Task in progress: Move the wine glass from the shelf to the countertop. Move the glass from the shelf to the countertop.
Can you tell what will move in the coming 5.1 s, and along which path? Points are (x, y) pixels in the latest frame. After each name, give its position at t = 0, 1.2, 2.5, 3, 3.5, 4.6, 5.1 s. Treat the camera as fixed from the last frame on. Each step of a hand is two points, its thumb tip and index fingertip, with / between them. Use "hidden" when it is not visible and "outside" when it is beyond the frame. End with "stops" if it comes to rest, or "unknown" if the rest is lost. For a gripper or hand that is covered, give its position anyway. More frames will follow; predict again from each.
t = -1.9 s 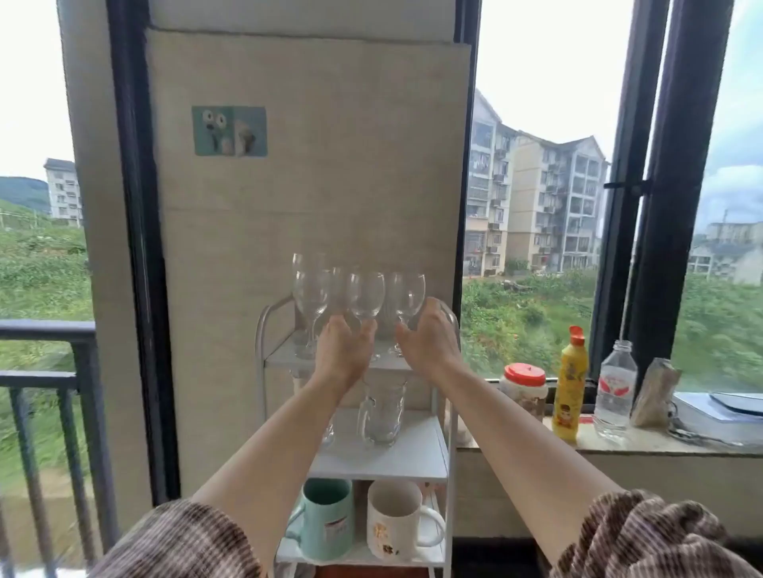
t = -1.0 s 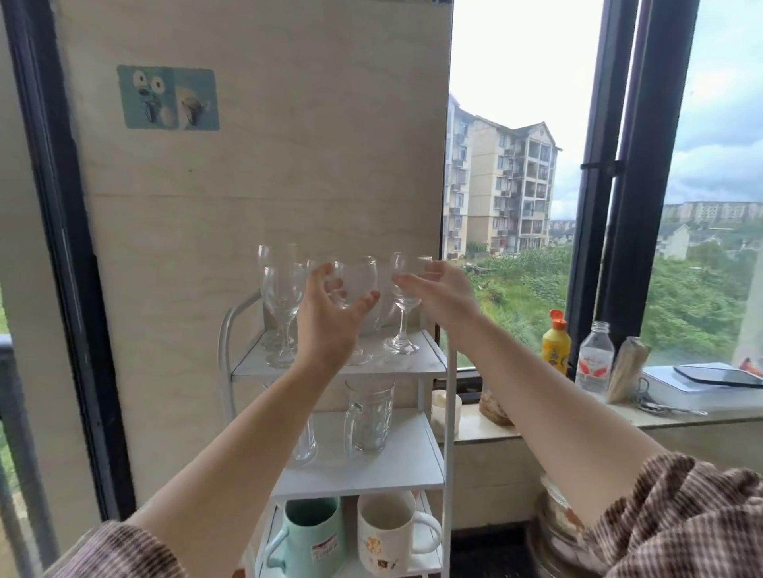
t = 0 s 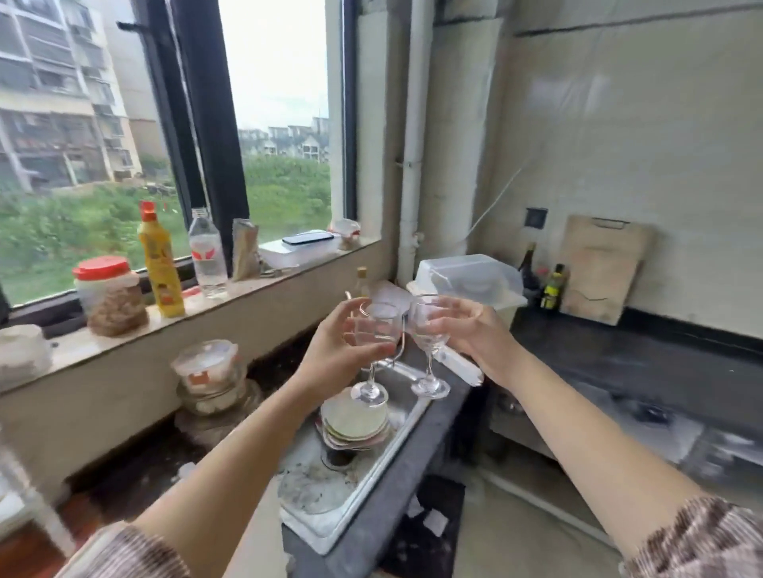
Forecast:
small wine glass: (373, 343) (668, 322) stops
small wine glass: (429, 337) (710, 332) (688, 327) stops
left hand: (389, 356)/(373, 308) (686, 317)/(672, 298) (684, 319)/(674, 305) (681, 320)/(669, 304) (649, 306)/(644, 300) (472, 377)/(444, 370) (185, 413)/(136, 406)
right hand: (425, 330)/(426, 308) (707, 321)/(719, 312) (691, 318)/(696, 312) (692, 318)/(696, 311) (667, 303)/(667, 299) (481, 357)/(459, 336) (236, 390)/(210, 359)

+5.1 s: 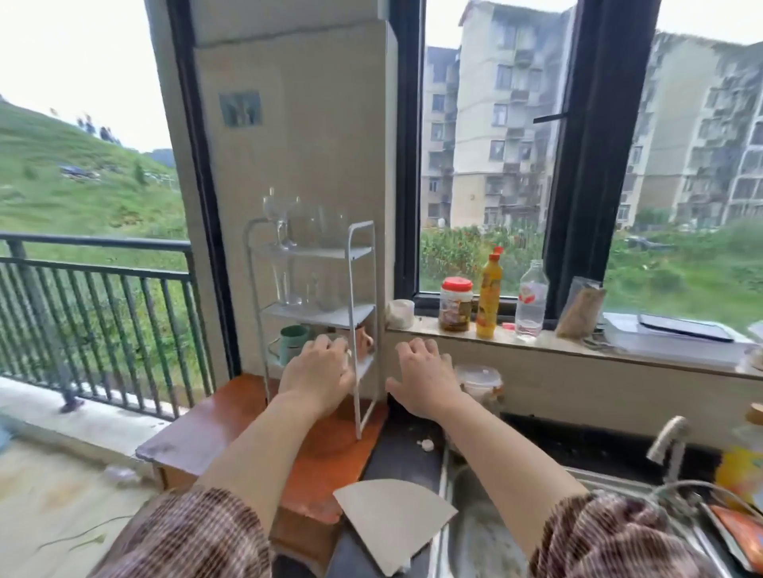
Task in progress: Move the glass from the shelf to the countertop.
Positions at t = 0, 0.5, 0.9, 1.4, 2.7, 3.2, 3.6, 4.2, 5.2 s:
small wine glass: (277, 217) (277, 217) (277, 217) (277, 217) (301, 222) (485, 368) outside hidden hidden
ribbed glass mug: (333, 228) (333, 228) (333, 228) (333, 228) (340, 220) (547, 401) hidden hidden hidden
left hand: (349, 361)/(344, 344) (291, 258)/(291, 247) (277, 219)/(267, 196) (286, 213)/(269, 198) (310, 218)/(300, 198) (510, 369)/(490, 322) unknown
right hand: (389, 377)/(399, 352) (323, 260)/(333, 242) (310, 223)/(322, 211) (335, 216)/(342, 216) (350, 210)/(347, 214) (576, 396)/(570, 399) unknown

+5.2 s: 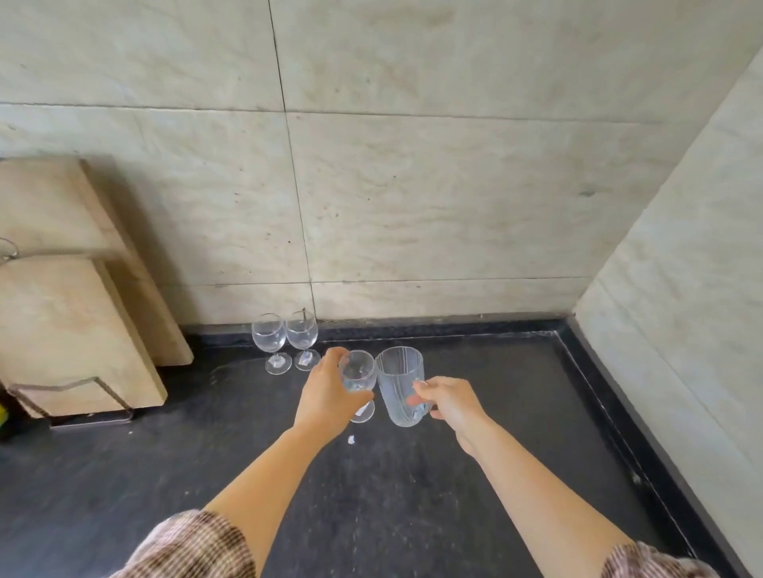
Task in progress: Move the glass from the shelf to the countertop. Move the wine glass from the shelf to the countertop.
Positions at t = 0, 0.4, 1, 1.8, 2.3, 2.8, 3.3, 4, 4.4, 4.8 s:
small wine glass: (359, 380) (347, 337) (336, 335) stops
ribbed glass mug: (403, 385) (393, 357) (390, 353) (285, 389) (268, 383) (265, 383) (266, 395) stops
left hand: (371, 391)/(356, 361) (352, 345)/(339, 316) (341, 337)/(322, 303) (251, 320)/(244, 310) (253, 327)/(254, 321) (229, 344)/(229, 339) (71, 577)/(69, 543) unknown
right hand: (416, 382)/(410, 400) (404, 360)/(398, 371) (398, 364)/(394, 370) (283, 415)/(284, 422) (242, 414)/(246, 421) (248, 409)/(262, 417) (156, 573)/(176, 541) unknown

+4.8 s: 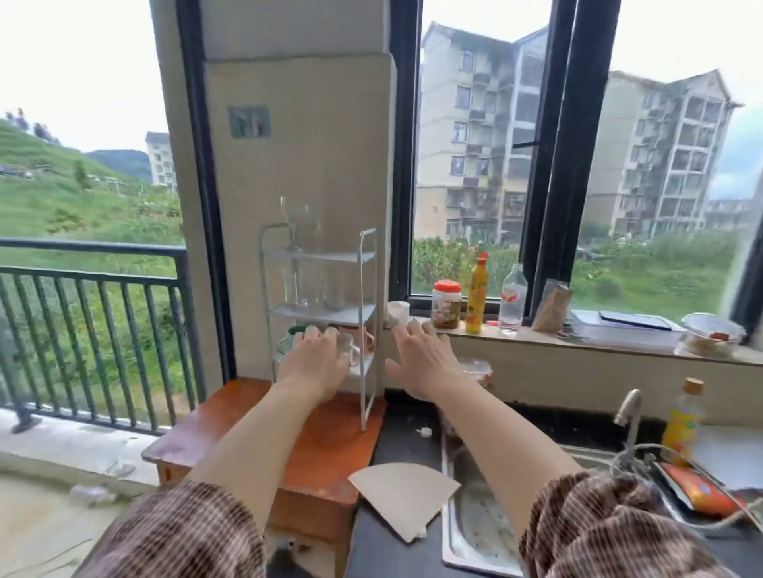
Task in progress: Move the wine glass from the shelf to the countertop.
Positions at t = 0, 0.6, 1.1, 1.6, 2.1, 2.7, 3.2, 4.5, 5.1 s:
large wine glass: (292, 222) (292, 222) (292, 222) (294, 221) (314, 196) (516, 318) outside hidden hidden
small wine glass: (314, 226) (314, 226) (314, 226) (315, 225) (350, 199) (580, 339) outside hidden hidden
left hand: (344, 348)/(334, 336) (291, 246)/(289, 237) (292, 213)/(277, 195) (300, 214)/(290, 202) (322, 190)/(316, 177) (533, 318)/(526, 285) outside unknown
right hand: (388, 354)/(397, 332) (324, 244)/(334, 232) (309, 223)/(328, 217) (303, 218)/(320, 213) (343, 189)/(357, 186) (558, 320)/(598, 308) outside unknown

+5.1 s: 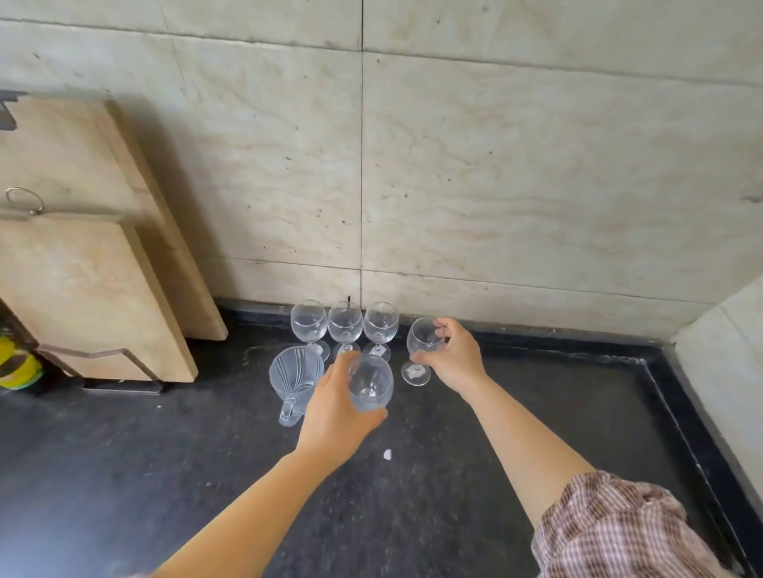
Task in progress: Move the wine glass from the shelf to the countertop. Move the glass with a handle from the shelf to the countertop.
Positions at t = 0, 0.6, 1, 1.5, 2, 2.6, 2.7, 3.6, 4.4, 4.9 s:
small wine glass: (423, 347) (415, 334) stops
left hand: (385, 408)/(366, 356) (377, 393)/(361, 342) (368, 397)/(353, 337) (359, 395)/(333, 337) outside unknown
right hand: (409, 357)/(431, 323) (405, 344)/(424, 307) (405, 337)/(425, 300) (399, 328)/(417, 296) (83, 534)/(123, 461) unknown

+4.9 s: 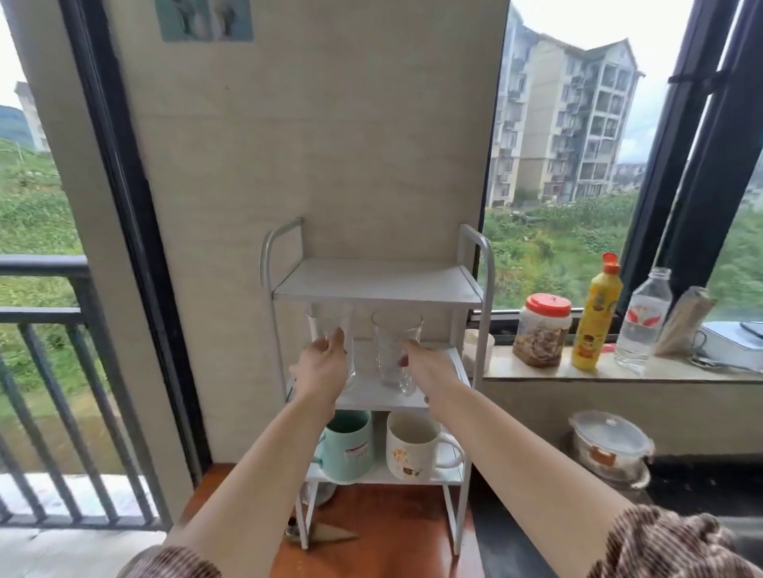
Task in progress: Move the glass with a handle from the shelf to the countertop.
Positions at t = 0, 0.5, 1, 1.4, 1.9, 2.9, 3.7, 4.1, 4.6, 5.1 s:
tall plain glass mug: (333, 340) (346, 374) (510, 474) outside hidden hidden hidden hidden hidden hidden
faceted glass mug: (397, 349) (415, 380) (626, 496) outside hidden hidden hidden hidden hidden hidden
left hand: (334, 327)/(338, 344) (333, 348)/(341, 369) (528, 468)/(506, 466) outside unknown
right hand: (410, 339)/(401, 363) (433, 366)/(433, 385) (701, 493)/(695, 517) outside unknown

